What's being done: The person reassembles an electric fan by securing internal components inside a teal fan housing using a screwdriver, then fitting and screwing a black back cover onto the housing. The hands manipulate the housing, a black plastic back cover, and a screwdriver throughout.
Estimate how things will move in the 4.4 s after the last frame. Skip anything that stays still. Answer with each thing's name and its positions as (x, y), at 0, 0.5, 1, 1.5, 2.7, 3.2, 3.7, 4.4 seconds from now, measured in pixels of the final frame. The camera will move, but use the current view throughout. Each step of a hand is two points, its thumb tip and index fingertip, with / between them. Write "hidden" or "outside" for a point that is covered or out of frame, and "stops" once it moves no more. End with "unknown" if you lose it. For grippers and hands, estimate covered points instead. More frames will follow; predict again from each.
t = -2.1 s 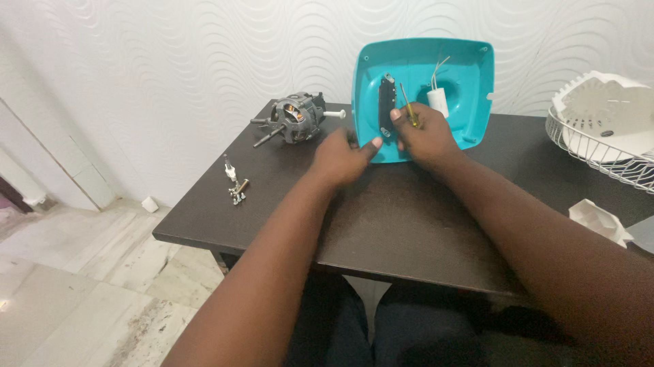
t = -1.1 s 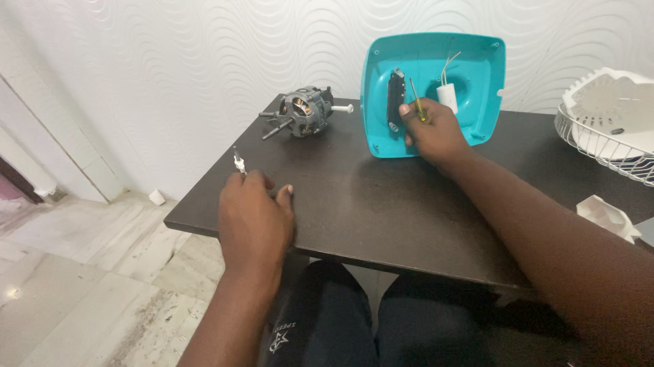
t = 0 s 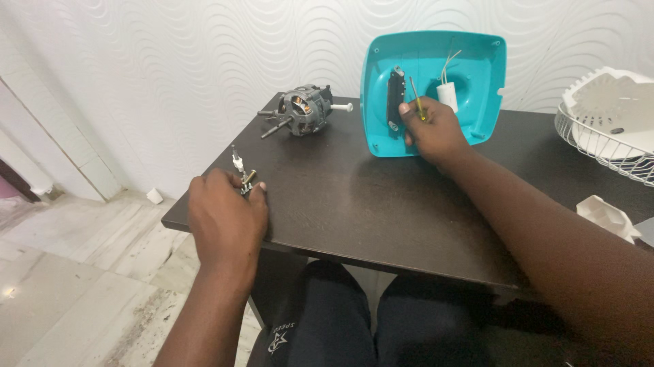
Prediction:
left hand: (259, 190)/(235, 188) (249, 195)/(236, 195) (276, 195)/(271, 203) (376, 129)/(372, 124) (392, 113)/(389, 110) (393, 112)/(390, 110) (391, 114)/(391, 105) (384, 117)/(392, 100)
right hand: (400, 104)/(401, 120) (401, 104)/(402, 120) (399, 102)/(400, 120) (397, 103)/(399, 119) (400, 116)/(402, 118) (400, 113)/(400, 119) (402, 114)/(403, 118) (399, 124)/(405, 129)

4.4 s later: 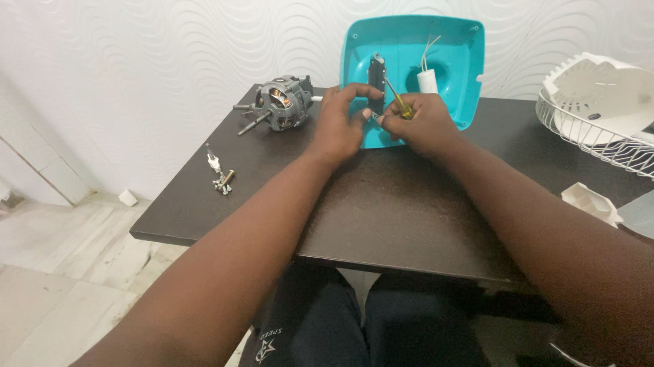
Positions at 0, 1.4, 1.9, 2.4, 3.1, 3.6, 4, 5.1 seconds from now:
teal fan housing: (412, 79) (396, 74) (398, 74) (398, 74) (398, 74) (399, 73) (398, 73) (390, 73)
yellow-handled screwdriver: (400, 102) (391, 107) (385, 108) (387, 109) (388, 110) (390, 108) (391, 104) (396, 95)
left hand: (367, 113)/(375, 96) (365, 111)/(366, 95) (370, 112)/(372, 95) (370, 113)/(371, 94) (370, 113)/(373, 93) (370, 112)/(374, 91) (368, 113)/(355, 79) (368, 99)/(362, 93)
right hand: (383, 121)/(389, 125) (378, 119)/(386, 113) (379, 115)/(387, 117) (378, 119)/(387, 110) (376, 118)/(390, 113) (374, 113)/(393, 125) (383, 112)/(392, 117) (396, 106)/(392, 115)

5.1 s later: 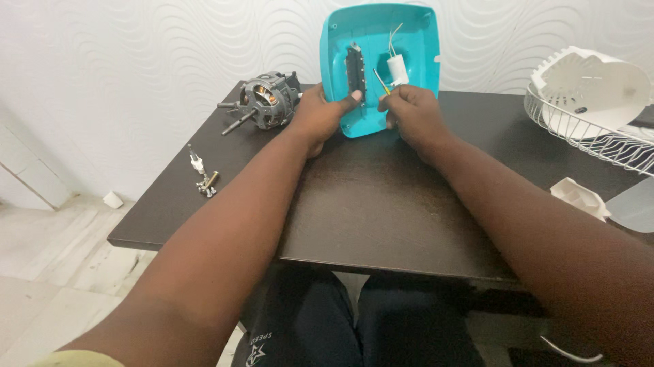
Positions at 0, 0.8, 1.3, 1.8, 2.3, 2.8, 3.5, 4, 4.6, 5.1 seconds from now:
teal fan housing: (380, 68) (359, 63) stops
yellow-handled screwdriver: (387, 91) (377, 101) (378, 106) stops
left hand: (358, 96)/(352, 89) (347, 90)/(339, 87) (345, 88)/(338, 82) stops
right hand: (387, 102)/(383, 112) (383, 110)/(383, 104) (380, 112)/(383, 102) (382, 111)/(382, 98) (374, 109)/(377, 100) (371, 110)/(387, 98) (370, 105)/(385, 101) (370, 106)/(384, 102) (375, 107)/(388, 105) (375, 107)/(388, 102)

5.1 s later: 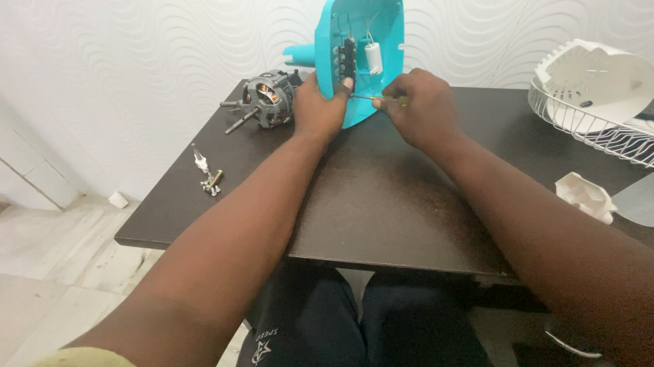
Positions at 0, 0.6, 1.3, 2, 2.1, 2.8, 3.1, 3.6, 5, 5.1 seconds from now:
teal fan housing: (359, 56) (356, 56) (359, 55) (362, 55) (360, 55) (368, 56) (369, 59) (401, 66) stops
yellow-handled screwdriver: (384, 100) (381, 98) (379, 100) (379, 99) (378, 99) (379, 109) (388, 102) (399, 63) (377, 97) (374, 97)
left hand: (349, 82)/(338, 74) (347, 82)/(336, 75) (348, 80)/(338, 74) (347, 81)/(338, 76) (348, 81)/(338, 76) (352, 84)/(341, 77) (349, 83)/(339, 74) (372, 91)/(362, 79) (372, 115)/(368, 97) (372, 121)/(366, 101)
right hand: (376, 103)/(389, 97) (373, 98)/(388, 95) (370, 100)/(383, 101) (371, 103)/(384, 98) (371, 103)/(381, 100) (381, 102)/(373, 117) (380, 93)/(386, 113) (387, 69)/(394, 60) (368, 109)/(374, 53) (364, 111)/(371, 51)

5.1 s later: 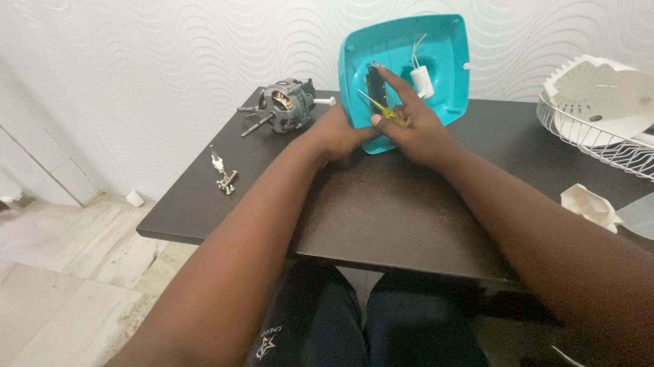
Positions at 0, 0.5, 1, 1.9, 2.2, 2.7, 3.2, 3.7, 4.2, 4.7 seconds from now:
teal fan housing: (405, 81) (409, 85) (410, 86) (411, 88) (412, 87) (413, 87) (412, 86) (420, 83) (417, 84) (411, 85)
yellow-handled screwdriver: (383, 109) (377, 116) (378, 118) (382, 109) (386, 107) (384, 106) (386, 102) (396, 90) (403, 92) (456, 82)
left hand: (380, 131)/(376, 112) (335, 162)/(319, 147) (275, 191)/(261, 189) (234, 191)/(224, 190) (234, 191)/(223, 189) (243, 185)/(239, 177) (337, 159)/(324, 148) (379, 104)/(370, 121) (376, 88)/(369, 105) (359, 83)/(360, 87)
right hand: (374, 122)/(381, 66) (369, 132)/(379, 68) (370, 134)/(378, 70) (372, 125)/(379, 67) (376, 123)/(393, 81) (376, 120)/(388, 90) (375, 111)/(384, 101) (385, 96)/(387, 102) (391, 98)/(390, 110) (446, 88)/(448, 102)

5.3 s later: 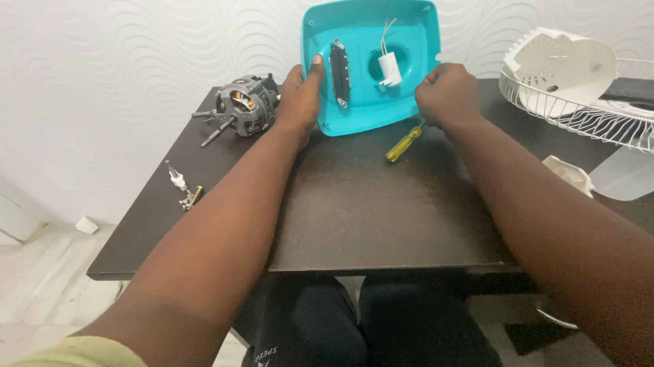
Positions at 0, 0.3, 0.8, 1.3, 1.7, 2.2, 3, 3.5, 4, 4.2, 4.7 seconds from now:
left hand: (317, 59)/(322, 73) (318, 57)/(322, 71) (341, 68)/(328, 73) (340, 68)/(330, 73) (321, 54)/(330, 69) (322, 52)/(334, 67) stops
right hand: (427, 86)/(426, 91) (429, 88)/(428, 91) (432, 91)/(434, 91) (437, 92)/(438, 90) (451, 83)/(450, 90) (455, 70)/(455, 90) outside (612, 71)/(650, 59) (600, 102)/(634, 91) (602, 103)/(639, 91) (600, 109)/(626, 97)

